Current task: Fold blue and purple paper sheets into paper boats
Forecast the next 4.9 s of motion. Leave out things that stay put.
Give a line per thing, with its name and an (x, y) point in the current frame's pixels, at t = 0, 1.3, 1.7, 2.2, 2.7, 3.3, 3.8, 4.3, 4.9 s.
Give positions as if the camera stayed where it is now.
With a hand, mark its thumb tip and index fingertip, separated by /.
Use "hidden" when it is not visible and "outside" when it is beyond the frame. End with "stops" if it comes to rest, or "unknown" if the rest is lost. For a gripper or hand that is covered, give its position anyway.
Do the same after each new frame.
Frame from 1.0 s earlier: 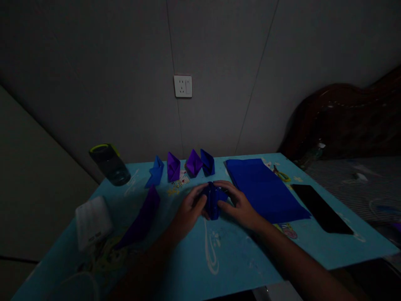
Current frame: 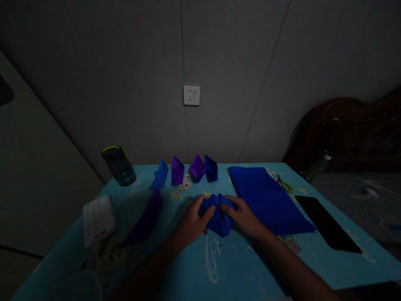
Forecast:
dark blue paper boat: (219, 214) (220, 204) (218, 203) (218, 213) (218, 226) (211, 202) (214, 205) (203, 196) (180, 217)
left hand: (214, 207)/(213, 208) (219, 214)/(215, 208) (213, 206)/(209, 196) (223, 215)/(223, 223) (220, 227)/(219, 238) (209, 204)/(205, 188) (211, 212)/(208, 191) unknown
right hand: (219, 205)/(217, 208) (229, 197)/(226, 192) (224, 201)/(221, 202) (228, 200)/(225, 210) (235, 196)/(223, 203) (220, 199)/(217, 189) (223, 199)/(221, 209) (216, 213)/(211, 199) (180, 250)/(178, 245)

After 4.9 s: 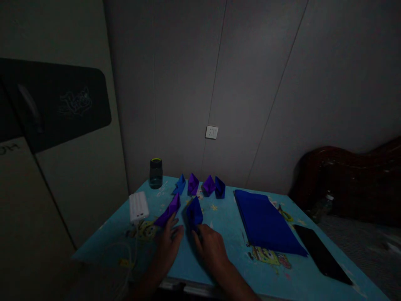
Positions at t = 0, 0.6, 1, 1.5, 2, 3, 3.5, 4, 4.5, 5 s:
dark blue paper boat: (195, 215) (186, 213) stops
blue paper sheet: (265, 220) (265, 220) (265, 220) (264, 224) (241, 240) (242, 229) (234, 223) (233, 221) (224, 228) (225, 226)
right hand: (195, 232)/(193, 231) (223, 250)/(219, 237) (266, 254)/(261, 243) (266, 243)/(262, 241) (238, 279)/(231, 277) (255, 208)/(253, 209) (254, 205)/(248, 203) (243, 212)/(244, 203) (235, 224)/(225, 216) (231, 242)/(225, 221)

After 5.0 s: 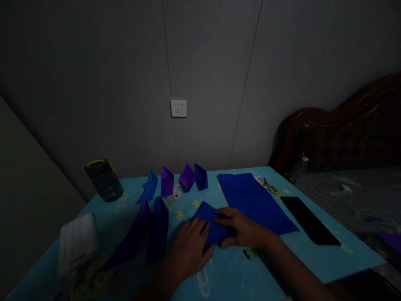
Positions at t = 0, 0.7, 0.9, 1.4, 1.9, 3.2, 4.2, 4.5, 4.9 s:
blue paper sheet: (212, 224) (211, 224) (212, 224) (215, 224) (215, 224) (213, 225) (214, 204) stops
left hand: (213, 245)/(212, 226) (199, 231)/(211, 219) (195, 229)/(211, 217) (201, 229)/(208, 213) (203, 229)/(210, 217) (206, 220)/(195, 202) (193, 210)/(188, 203) (194, 209)/(190, 199) (193, 209)/(190, 198)
right hand: (222, 250)/(211, 220) (221, 221)/(215, 222) (220, 220)/(216, 220) (225, 226)/(222, 213) (224, 226)/(224, 219) (234, 204)/(238, 193) (240, 195)/(238, 202) (239, 195)/(236, 200) (239, 197)/(234, 198)

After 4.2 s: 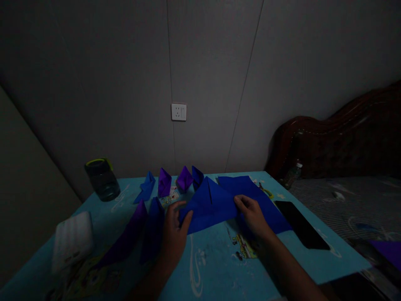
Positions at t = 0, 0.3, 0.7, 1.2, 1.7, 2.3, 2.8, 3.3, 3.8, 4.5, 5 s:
blue paper sheet: (209, 206) (209, 202) (210, 203) (220, 214) (215, 210) (216, 210) (208, 203) (209, 198) (209, 196) (210, 195) (204, 194)
left hand: (189, 211)/(185, 204) (189, 210)/(186, 201) (189, 210)/(187, 199) (189, 219)/(199, 211) (183, 211)/(187, 197) (185, 215)/(191, 204) (185, 212)/(191, 217) (182, 209)/(183, 199) (183, 208)/(180, 203) (183, 209)/(187, 212) (177, 206)/(175, 205)
right hand: (234, 198)/(233, 204) (234, 197)/(231, 203) (233, 199)/(229, 200) (237, 198)/(239, 200) (235, 203)/(233, 198) (238, 203)/(235, 202) (238, 201)/(235, 205) (235, 201)/(231, 200) (236, 201)/(240, 194) (236, 198)/(239, 200) (233, 204)/(231, 196)

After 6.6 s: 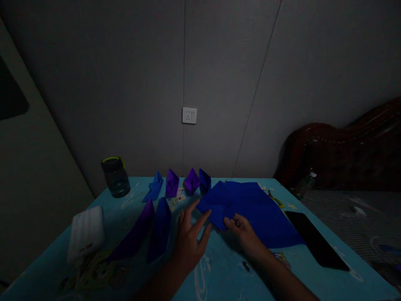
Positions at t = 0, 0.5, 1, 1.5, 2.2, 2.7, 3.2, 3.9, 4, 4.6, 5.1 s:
blue paper sheet: (218, 205) (209, 221) (214, 232) (221, 238) (216, 228) (215, 224) (215, 229) (222, 238) (222, 237) (220, 231) (216, 231)
left hand: (206, 225)/(211, 212) (202, 220)/(204, 211) (207, 228)/(212, 222) (211, 234)/(209, 249) (205, 221)/(208, 211) (205, 221)/(207, 209) (211, 229)/(213, 212) (220, 238)/(221, 246) (220, 240)/(218, 249) (214, 234)/(214, 227) (221, 244)/(215, 228)
right hand: (225, 218)/(222, 223) (224, 231)/(218, 209) (230, 233)/(223, 226) (228, 224)/(229, 230) (226, 224)/(222, 210) (224, 230)/(215, 224) (225, 228)/(220, 212) (226, 223)/(233, 228) (225, 223)/(234, 230) (220, 226)/(227, 230) (221, 227)/(219, 214)

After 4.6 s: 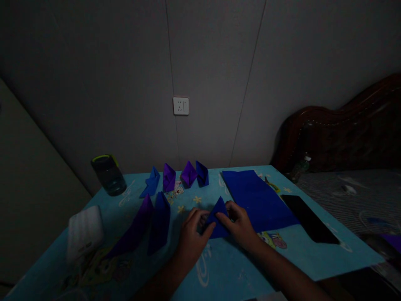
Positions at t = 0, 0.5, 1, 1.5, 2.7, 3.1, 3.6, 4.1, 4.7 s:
blue paper sheet: (217, 219) (214, 220) (206, 220) (210, 224) (217, 232) (218, 230) (220, 213) (231, 223) (219, 215)
left hand: (212, 223)/(211, 216) (219, 231)/(213, 217) (202, 212)/(205, 208) (204, 213)/(207, 212) (219, 228)/(215, 221) (215, 224)/(210, 219) (209, 219)/(207, 217) (222, 238)/(228, 225) (214, 224)/(207, 206)
right hand: (217, 214)/(225, 218) (218, 216)/(216, 203) (219, 235)/(211, 208) (220, 229)/(211, 211) (216, 217)/(219, 224) (219, 211)/(221, 219) (240, 194)/(235, 196) (242, 194)/(241, 193) (221, 207)/(221, 210)

